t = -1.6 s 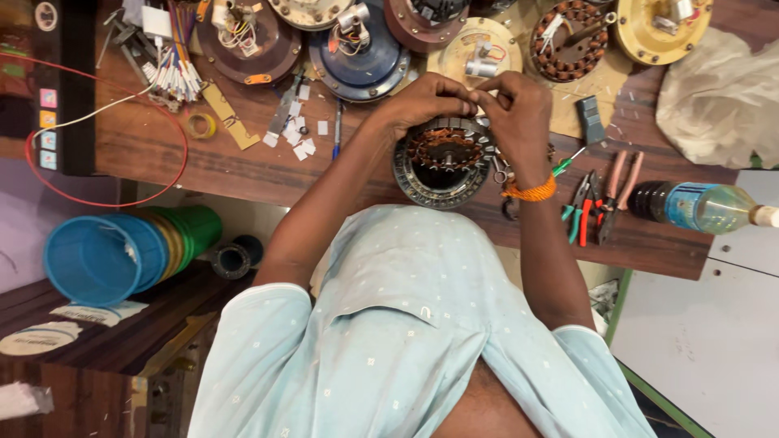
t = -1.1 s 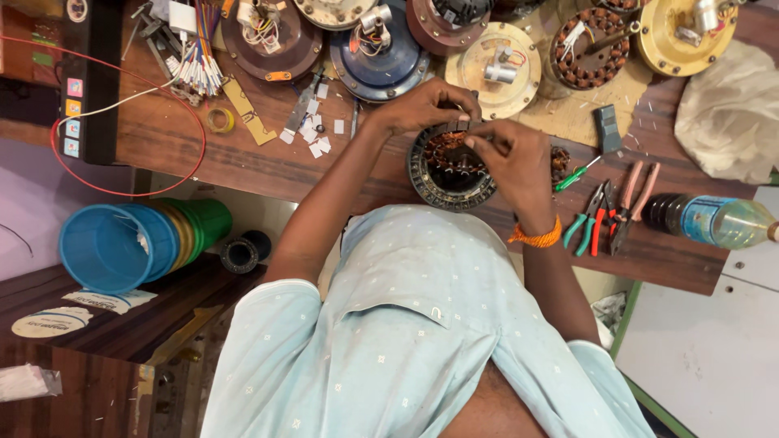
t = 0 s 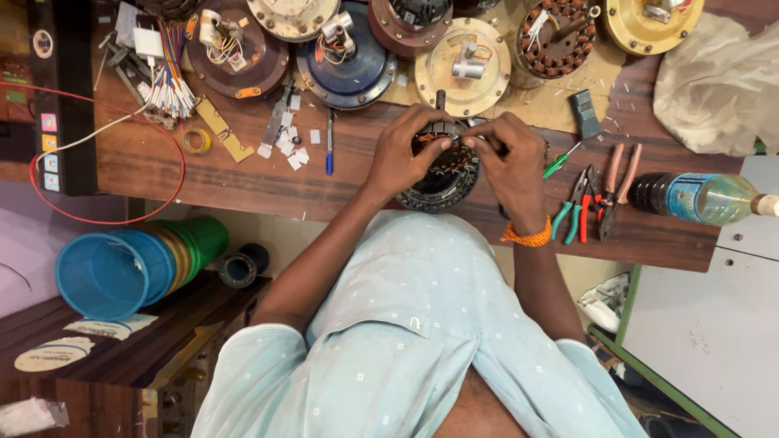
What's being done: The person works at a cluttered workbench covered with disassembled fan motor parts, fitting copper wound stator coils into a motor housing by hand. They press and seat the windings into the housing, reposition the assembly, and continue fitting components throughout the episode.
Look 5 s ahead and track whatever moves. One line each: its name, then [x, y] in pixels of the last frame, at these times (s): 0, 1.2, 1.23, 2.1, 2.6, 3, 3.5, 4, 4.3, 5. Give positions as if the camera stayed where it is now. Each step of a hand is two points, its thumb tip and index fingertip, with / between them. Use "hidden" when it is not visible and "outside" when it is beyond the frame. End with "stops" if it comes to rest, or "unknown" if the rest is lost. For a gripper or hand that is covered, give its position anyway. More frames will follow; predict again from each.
left hand: [449, 144]/[445, 117] [437, 125]/[444, 124] [437, 125]/[444, 125] [456, 148]/[440, 121] [450, 131]/[439, 121] [452, 116]/[463, 106] [431, 120]/[443, 113] [461, 114]/[467, 110] [440, 122]/[448, 120] [439, 122]/[442, 121]
right hand: [470, 138]/[474, 132] [441, 149]/[446, 138] [440, 152]/[446, 141] [490, 143]/[492, 137] [461, 110]/[461, 107] [463, 99]/[467, 97] [450, 141]/[454, 136] [474, 126]/[475, 107] [472, 143]/[479, 134] [470, 128]/[477, 125]

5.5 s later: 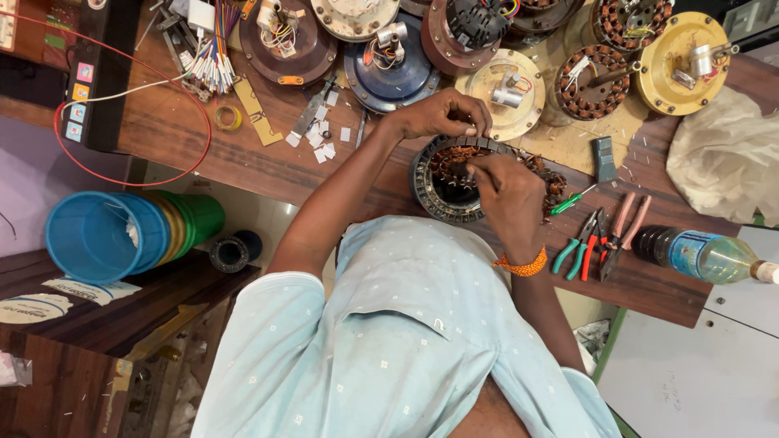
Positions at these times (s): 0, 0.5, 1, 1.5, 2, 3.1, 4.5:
copper-wound fan stator with shaft: [465, 159] [482, 158] [475, 157] [483, 156] [485, 157] [466, 162] [474, 157]
left hand: [472, 137]/[476, 137] [484, 161]/[488, 133] [482, 152]/[488, 122] [488, 154]/[486, 133] [491, 153]/[487, 131] [476, 135]/[484, 136] [482, 129]/[481, 136]
right hand: [475, 167]/[477, 161] [485, 186]/[486, 182] [496, 173]/[494, 170] [512, 175]/[508, 171] [514, 134]/[517, 135] [526, 128]/[513, 137] [502, 176]/[491, 158]

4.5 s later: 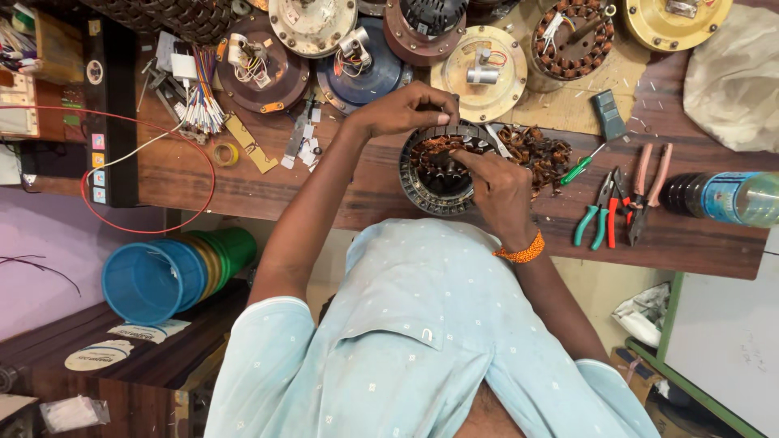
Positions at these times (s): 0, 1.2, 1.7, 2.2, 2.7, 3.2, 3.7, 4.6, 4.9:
left hand: [449, 120]/[452, 127] [456, 141]/[450, 119] [461, 113]/[459, 94] [443, 126]/[450, 128] [445, 127]/[451, 133] [459, 143]/[450, 116] [455, 146]/[450, 121] [441, 127]/[449, 125] [440, 128]/[450, 126]
right hand: [476, 164]/[458, 149] [477, 115]/[485, 111] [463, 101]/[473, 94] [446, 142]/[451, 134] [452, 167]/[457, 163] [471, 162]/[472, 159] [476, 121]/[484, 120] [470, 128]/[471, 126] [442, 151]/[450, 145]

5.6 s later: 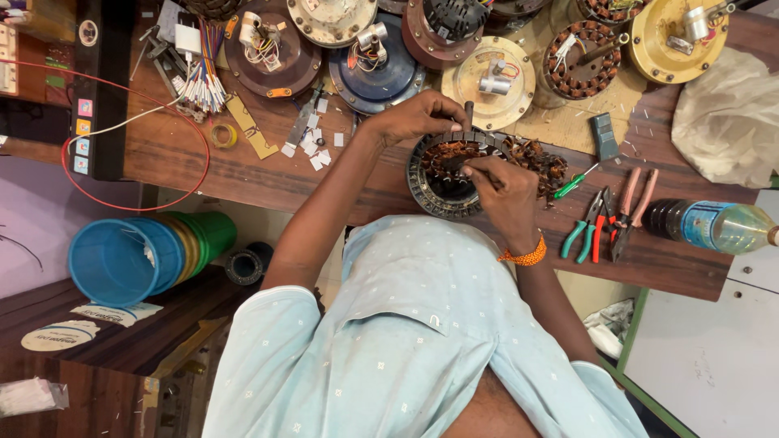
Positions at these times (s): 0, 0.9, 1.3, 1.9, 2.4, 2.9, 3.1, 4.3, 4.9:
copper-wound fan stator with shaft: [458, 155] [472, 154] [476, 153] [465, 154] [460, 153] [461, 156] [471, 151] [461, 146] [458, 148]
left hand: [458, 133]/[467, 131] [480, 153]/[480, 128] [486, 151]/[481, 125] [483, 129]/[490, 125] [465, 130]/[471, 133] [472, 137]/[476, 127] [482, 153]/[479, 128] [470, 119]/[478, 122] [459, 126]/[469, 123]
right hand: [468, 167]/[469, 162] [507, 160]/[506, 158] [493, 121]/[496, 123] [495, 114]/[506, 117] [469, 153]/[472, 147] [479, 181]/[478, 175] [504, 172]/[506, 166] [504, 108]/[505, 118] [470, 149]/[478, 142]

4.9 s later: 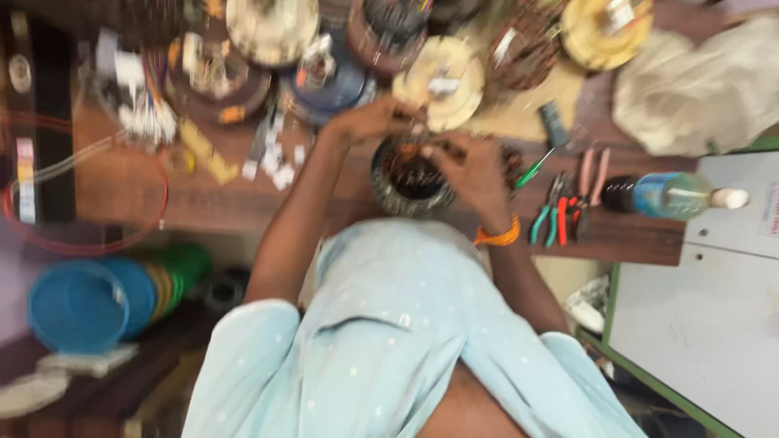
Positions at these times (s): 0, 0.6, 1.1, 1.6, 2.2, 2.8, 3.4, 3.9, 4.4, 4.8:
copper-wound fan stator with shaft: [416, 151] [417, 153] [419, 152] [430, 150] [433, 148] [425, 152] [423, 155] [411, 152] stops
left hand: [415, 130]/[424, 125] [423, 128]/[431, 130] [412, 107]/[428, 129] [440, 151]/[436, 125] [442, 143]/[432, 120] [437, 124]/[445, 120] [425, 133]/[435, 127] [421, 130]/[431, 130] [420, 129]/[428, 130] [417, 112]/[425, 133]
right hand: [426, 151]/[433, 143] [429, 154]/[432, 150] [428, 164]/[429, 160] [460, 155]/[460, 151] [452, 111]/[458, 111] [447, 109]/[458, 106] [451, 139]/[451, 139] [421, 157]/[425, 151] [418, 162]/[421, 157] [435, 170]/[436, 166]

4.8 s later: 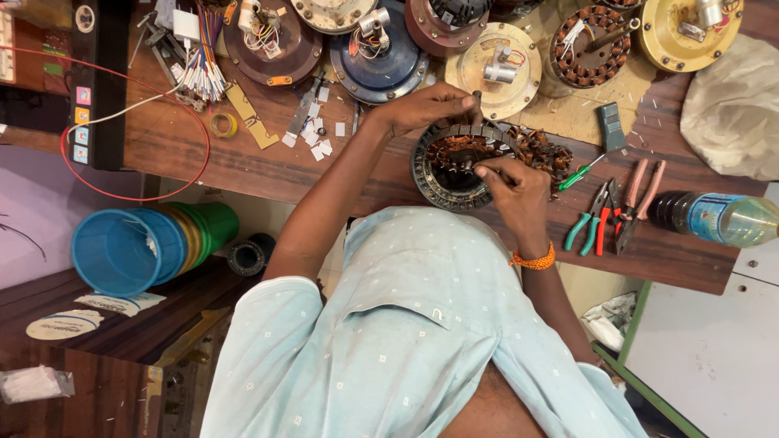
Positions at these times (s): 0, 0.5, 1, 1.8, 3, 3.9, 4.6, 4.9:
copper-wound fan stator with shaft: [464, 145] [481, 145] [480, 147] [481, 142] [473, 136] stops
left hand: [472, 105]/[475, 127] [492, 148]/[491, 120] [491, 146]/[487, 118] [493, 142]/[484, 113] [493, 103]/[501, 102] [476, 109]/[487, 104] [478, 120]/[489, 118] [471, 113]/[482, 107]
right hand: [481, 167]/[482, 163] [518, 163]/[518, 158] [506, 105]/[506, 107] [508, 97]/[516, 101] [505, 80]/[511, 72] [479, 129]/[479, 124] [477, 153]/[481, 152] [479, 158]/[480, 154]

